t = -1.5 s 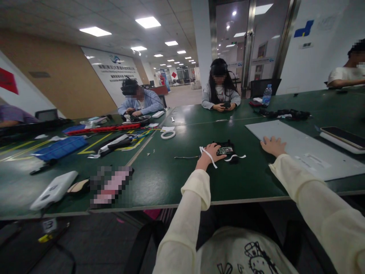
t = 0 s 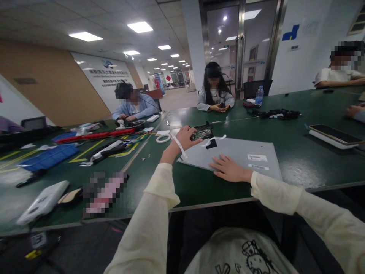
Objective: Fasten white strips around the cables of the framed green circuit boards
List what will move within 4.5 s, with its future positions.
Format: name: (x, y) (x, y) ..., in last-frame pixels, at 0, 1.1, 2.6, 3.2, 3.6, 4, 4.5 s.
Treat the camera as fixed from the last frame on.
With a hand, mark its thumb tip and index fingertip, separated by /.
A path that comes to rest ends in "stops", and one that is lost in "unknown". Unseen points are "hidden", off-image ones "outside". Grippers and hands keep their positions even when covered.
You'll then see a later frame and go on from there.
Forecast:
grey flat panel: (237, 158) (222, 163) (216, 164) stops
black-framed green circuit board with cables: (202, 133) (215, 152) (217, 153) (217, 154) (221, 153) (220, 153) (217, 151)
left hand: (201, 140)/(197, 132) (211, 156)/(209, 146) (196, 167)/(195, 164) (200, 159)/(198, 153) (215, 151)/(213, 149) (217, 152)/(216, 150) (220, 154)/(221, 150)
right hand: (215, 174)/(210, 165) (219, 194)/(205, 184) (221, 159)/(217, 147) (221, 159)/(217, 148) (235, 145)/(235, 140) stops

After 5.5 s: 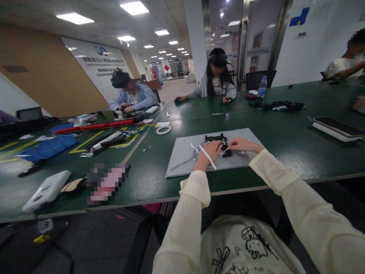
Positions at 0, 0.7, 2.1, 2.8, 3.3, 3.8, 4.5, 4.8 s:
white strip: (208, 157) (208, 157) (208, 157) (208, 157) (206, 157) (207, 155) (224, 136) (225, 133)
left hand: (222, 146)/(222, 142) (222, 141)/(224, 142) (224, 151)/(222, 152) (220, 153)/(217, 153) (215, 144)/(215, 147) (213, 142)/(211, 145) (212, 143)/(211, 145) (209, 140)/(209, 140)
right hand: (228, 148)/(231, 150) (229, 144)/(228, 145) (233, 149)/(231, 145) (238, 146)/(236, 144) (218, 160)/(218, 164) (220, 156)/(220, 159) (229, 140)/(229, 142) (229, 136)/(227, 137)

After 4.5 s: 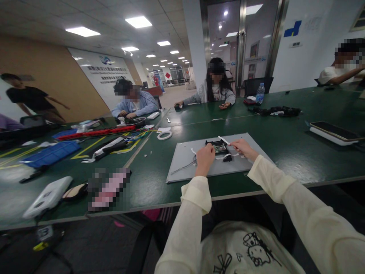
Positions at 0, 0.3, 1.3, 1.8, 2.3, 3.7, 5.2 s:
left hand: (213, 147)/(211, 150) (210, 145)/(210, 144) (218, 141)/(217, 143) (217, 142)/(217, 143) (216, 142)/(216, 142) (215, 144)/(216, 142) (192, 143)/(192, 139)

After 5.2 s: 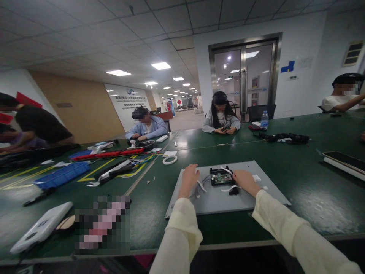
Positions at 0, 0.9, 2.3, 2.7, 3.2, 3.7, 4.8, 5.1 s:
left hand: (199, 170)/(200, 165) (197, 180)/(198, 179) (199, 174)/(198, 174) (202, 177)/(201, 176) (202, 180)/(203, 177) (203, 184)/(204, 176) (202, 179)/(198, 170) (200, 177)/(195, 170)
right hand: (234, 175)/(236, 177) (235, 175)/(237, 179) (212, 194)/(206, 190) (211, 194)/(207, 191) (209, 199)/(205, 197) (209, 199)/(204, 196) (209, 203)/(204, 198) (208, 203)/(206, 200)

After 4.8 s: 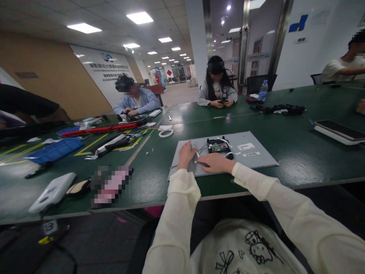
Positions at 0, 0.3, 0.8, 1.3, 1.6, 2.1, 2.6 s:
grey flat panel: (221, 155) (221, 155) (221, 156) (239, 147) (253, 145) (280, 143) (288, 140)
white strip: (197, 154) (196, 154) (254, 129) stops
left hand: (195, 148)/(191, 141) (193, 147)/(188, 141) (187, 144)/(186, 137) (187, 146)/(188, 141) (189, 147)/(191, 143) stops
right hand: (203, 167)/(198, 163) (202, 167)/(200, 165) (202, 178)/(193, 166) (208, 151)/(207, 145) (219, 143)/(221, 137) (241, 135)/(245, 132) (254, 133)/(260, 130)

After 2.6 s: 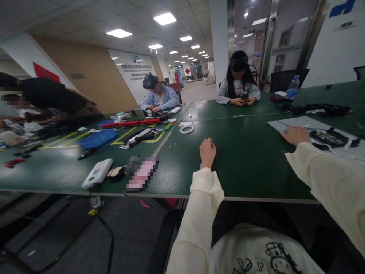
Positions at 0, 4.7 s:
grey flat panel: (325, 143) (352, 148)
left hand: (212, 144)/(213, 141) (216, 146)/(217, 150)

